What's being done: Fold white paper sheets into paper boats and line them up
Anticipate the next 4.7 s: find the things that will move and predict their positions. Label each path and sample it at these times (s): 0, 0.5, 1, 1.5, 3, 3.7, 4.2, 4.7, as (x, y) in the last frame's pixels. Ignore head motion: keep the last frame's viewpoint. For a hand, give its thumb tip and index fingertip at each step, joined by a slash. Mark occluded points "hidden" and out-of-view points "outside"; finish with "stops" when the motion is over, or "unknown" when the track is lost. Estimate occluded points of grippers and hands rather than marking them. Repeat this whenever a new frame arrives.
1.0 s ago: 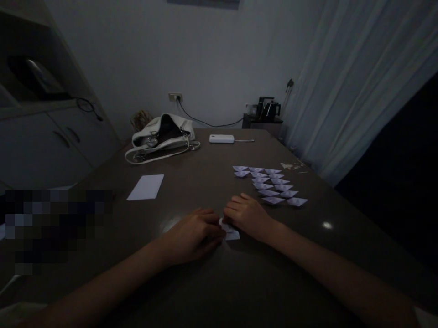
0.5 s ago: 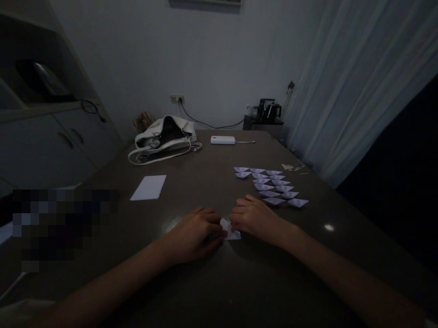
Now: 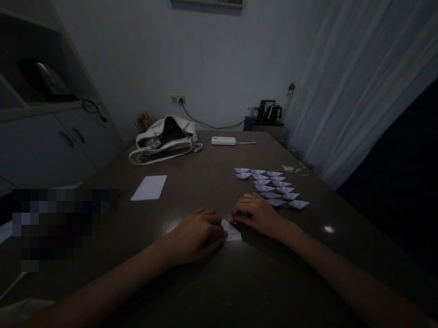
right hand: (232, 222)/(235, 219) (235, 231)/(241, 228) (231, 226)/(234, 224) (226, 219)/(230, 217) (228, 232)/(230, 233) (230, 228)/(224, 230) (253, 222)/(239, 235) (251, 223)/(240, 232)

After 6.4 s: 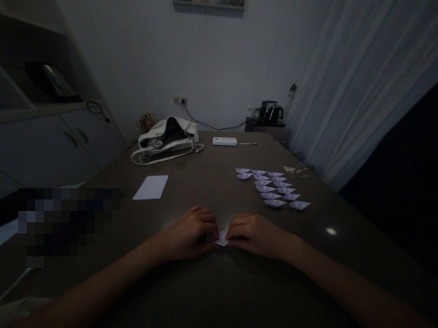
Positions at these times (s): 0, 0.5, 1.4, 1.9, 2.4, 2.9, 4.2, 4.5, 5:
white paper being folded: (222, 238) (223, 232) (222, 231) (222, 231) (222, 230) (222, 232) (223, 218) (222, 225) (223, 223)
left hand: (215, 243)/(218, 241) (217, 234)/(215, 237) (216, 233)/(216, 230) (213, 232)/(218, 234) (211, 242)/(221, 242) (196, 236)/(210, 246) (220, 225)/(224, 221) (225, 225)/(227, 222) (225, 224)/(227, 220)
right hand: (230, 244)/(227, 243) (228, 237)/(227, 232) (230, 232)/(227, 232) (231, 232)/(224, 237) (235, 240)/(221, 242) (249, 232)/(238, 241) (222, 229)/(226, 226) (221, 224)/(226, 223) (223, 220)/(226, 222)

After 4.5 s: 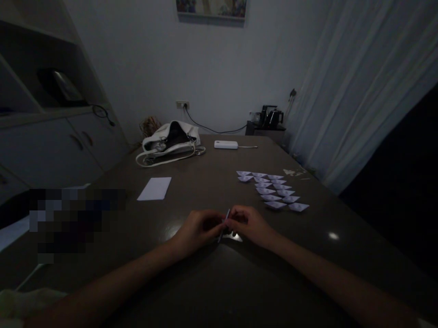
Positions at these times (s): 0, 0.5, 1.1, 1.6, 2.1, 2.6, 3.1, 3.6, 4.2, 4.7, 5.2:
white paper being folded: (224, 225) (224, 223) (229, 221) (232, 230) (225, 211) (226, 217) (226, 217) (226, 219) (226, 220) (226, 218) (225, 223)
left hand: (227, 226)/(229, 222) (226, 224)/(229, 221) (223, 226)/(230, 210) (223, 232)/(230, 224) (221, 213)/(219, 216) (230, 226)/(228, 223) (228, 223)/(224, 226) (222, 219)/(222, 220) (222, 222)/(221, 220) (219, 224)/(218, 223) (217, 228)/(218, 229)
right hand: (223, 224)/(228, 224) (225, 221)/(228, 222) (229, 216)/(231, 217) (228, 231)/(228, 221) (233, 212)/(236, 209) (226, 221)/(226, 228) (228, 218)/(223, 217) (228, 221)/(224, 222) (229, 220)/(225, 222) (229, 225)/(224, 225) (229, 228)/(224, 229)

